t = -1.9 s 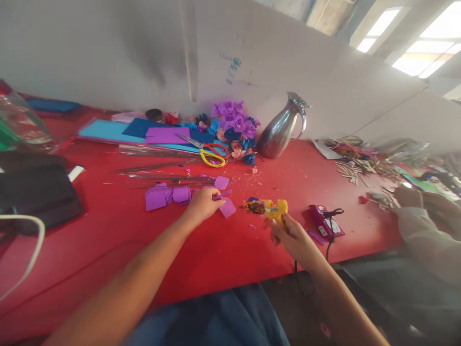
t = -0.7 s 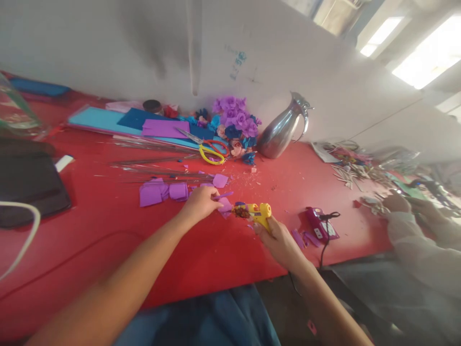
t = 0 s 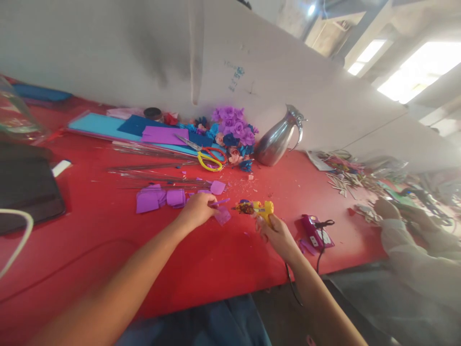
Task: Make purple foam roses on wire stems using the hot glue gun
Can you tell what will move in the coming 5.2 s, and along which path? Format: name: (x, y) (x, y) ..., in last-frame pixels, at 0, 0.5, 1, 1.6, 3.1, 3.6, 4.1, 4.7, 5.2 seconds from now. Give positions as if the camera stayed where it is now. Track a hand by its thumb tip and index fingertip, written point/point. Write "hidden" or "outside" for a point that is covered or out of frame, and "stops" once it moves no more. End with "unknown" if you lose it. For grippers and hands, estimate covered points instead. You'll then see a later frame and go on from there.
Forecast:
yellow hot glue gun: (261, 210) (250, 188) (266, 194) stops
wire stem with purple foam bud: (222, 203) (202, 186) (201, 169) (206, 166) (217, 178) stops
purple foam petal: (222, 215) (215, 188) (223, 179) (231, 173) (223, 176) stops
left hand: (218, 212)/(216, 211) (208, 194)/(207, 193) (212, 177)/(206, 181) (212, 177)/(205, 180) (223, 184)/(215, 186) stops
right hand: (258, 216)/(259, 227) (242, 190)/(241, 184) (229, 176)/(224, 178) (238, 169)/(231, 172) (229, 171)/(223, 174) (229, 172)/(224, 177) (229, 175)/(222, 178) (227, 176)/(223, 179) (224, 178)/(219, 180)

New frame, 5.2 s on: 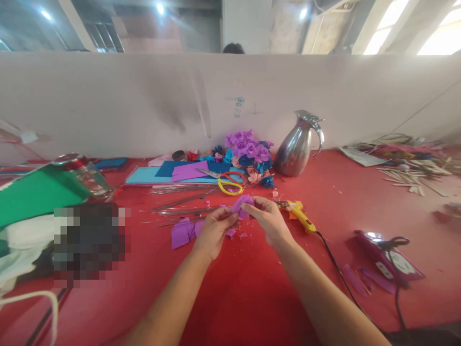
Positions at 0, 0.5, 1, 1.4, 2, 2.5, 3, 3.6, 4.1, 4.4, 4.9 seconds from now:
wire stem with purple foam bud: (236, 209) (236, 210) (239, 209) (241, 208) (238, 204) (236, 201) (234, 200) (235, 202) (232, 203) (230, 201) (229, 201)
purple foam petal: (243, 206) (242, 207) (244, 208) (244, 207) (239, 204) (237, 200) (235, 199) (235, 200) (232, 202) (230, 200) (229, 200)
left hand: (242, 215)/(238, 213) (233, 211)/(233, 211) (241, 216)/(237, 216) (242, 219)/(238, 216) (239, 212)/(236, 215) (237, 208)/(235, 208) (234, 207)/(233, 209) (234, 209)/(233, 208) (232, 210)/(231, 212) (232, 211)/(231, 214) (233, 212)/(229, 219)
right hand: (242, 206)/(238, 207) (242, 206)/(240, 209) (240, 208)/(240, 210) (240, 208)/(241, 211) (242, 203)/(240, 208) (241, 206)/(241, 211) (245, 204)/(243, 209) (225, 218)/(224, 224) (227, 222)/(225, 226) stops

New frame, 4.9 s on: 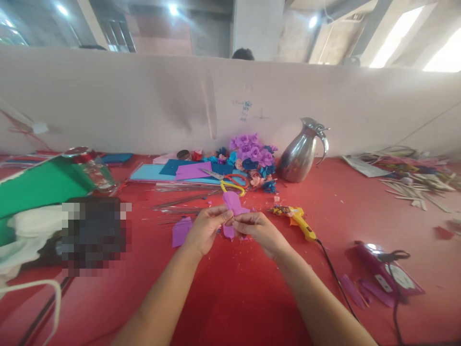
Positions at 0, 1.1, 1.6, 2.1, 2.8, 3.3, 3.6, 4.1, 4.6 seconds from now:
wire stem with purple foam bud: (233, 203) (228, 206) (226, 207) (228, 206) (230, 208) (238, 211) (238, 209) (238, 209) (235, 211)
right hand: (231, 223)/(228, 229) (230, 225)/(232, 235) (227, 225)/(229, 233) (227, 221)/(228, 232) (229, 224)/(230, 234) (235, 217)/(237, 213) stops

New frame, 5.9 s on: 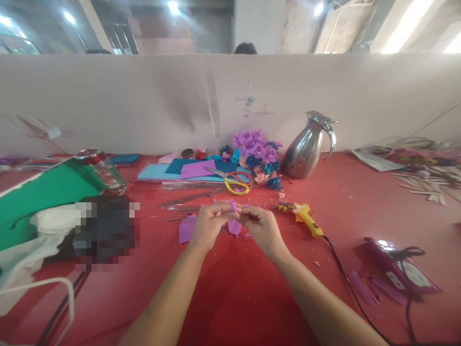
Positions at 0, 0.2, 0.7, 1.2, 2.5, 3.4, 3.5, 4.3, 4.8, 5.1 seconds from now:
wire stem with purple foam bud: (233, 206) (232, 204) (245, 206) (245, 204) (242, 204) (250, 200) (247, 199) (178, 184) (200, 183) (216, 194)
left hand: (240, 212)/(240, 210) (237, 209)/(237, 207) (244, 212)/(246, 212) (244, 210)/(245, 210) (243, 213)/(245, 207) (251, 217)/(250, 216) (250, 217)/(249, 216) (183, 197)/(180, 196) (203, 202)/(202, 198) (225, 212)/(223, 207)
right hand: (235, 215)/(233, 217) (244, 211)/(240, 207) (243, 211)/(246, 208) (246, 210)/(246, 207) (253, 209)/(249, 210) (248, 205)/(245, 206) (249, 204)/(246, 204) (198, 245)/(194, 241) (251, 220)/(247, 216) (252, 216)/(248, 216)

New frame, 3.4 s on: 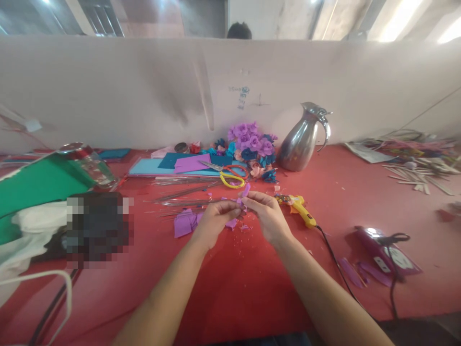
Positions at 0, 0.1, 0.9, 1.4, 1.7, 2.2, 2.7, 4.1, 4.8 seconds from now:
yellow hot glue gun: (299, 207) (299, 207) (299, 207) (299, 207) (299, 207) (299, 207) (300, 204) (288, 245) (291, 238)
wire stem with purple foam bud: (244, 193) (241, 192) (171, 179) (193, 178) (210, 188) (231, 207) (238, 211) (247, 213) (247, 214)
purple foam petal: (241, 206) (241, 206) (241, 206) (241, 206) (240, 205) (246, 221) (255, 233) stops
left hand: (246, 210)/(245, 209) (245, 210)/(244, 209) (176, 192)/(173, 191) (197, 196)/(196, 192) (220, 206)/(218, 201) (252, 224)/(245, 222) (255, 228)/(251, 227) (249, 228)/(247, 232) (250, 230)/(248, 234)
right hand: (242, 198)/(240, 199) (244, 197)/(240, 198) (193, 239)/(189, 236) (247, 213)/(243, 210) (247, 209)/(244, 209) (254, 223)/(247, 219) (292, 210)/(300, 207) (278, 260)/(298, 275) (281, 250)/(302, 272)

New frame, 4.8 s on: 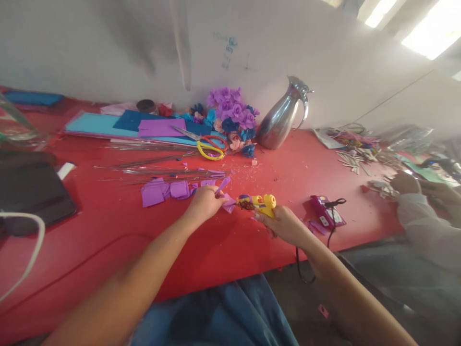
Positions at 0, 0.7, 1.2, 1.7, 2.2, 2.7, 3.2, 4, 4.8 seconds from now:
yellow hot glue gun: (262, 205) (267, 170) (269, 177) stops
wire stem with purple foam bud: (223, 185) (200, 172) (200, 174) (207, 166) (215, 157) (211, 158) (216, 161) (218, 167) (219, 166)
purple foam petal: (228, 204) (221, 188) (212, 177) (232, 158) (232, 157) (234, 157) (236, 158) (232, 160) (229, 161)
left hand: (225, 200)/(223, 204) (218, 182)/(217, 184) (218, 180)/(212, 183) unknown
right hand: (253, 215)/(269, 231) (260, 167)/(264, 179) (220, 185)/(211, 184) (236, 160)/(233, 164) (236, 159)/(234, 162) (235, 159)/(232, 161) (235, 158)/(233, 162) (233, 160)/(230, 165) (232, 161)/(228, 164)

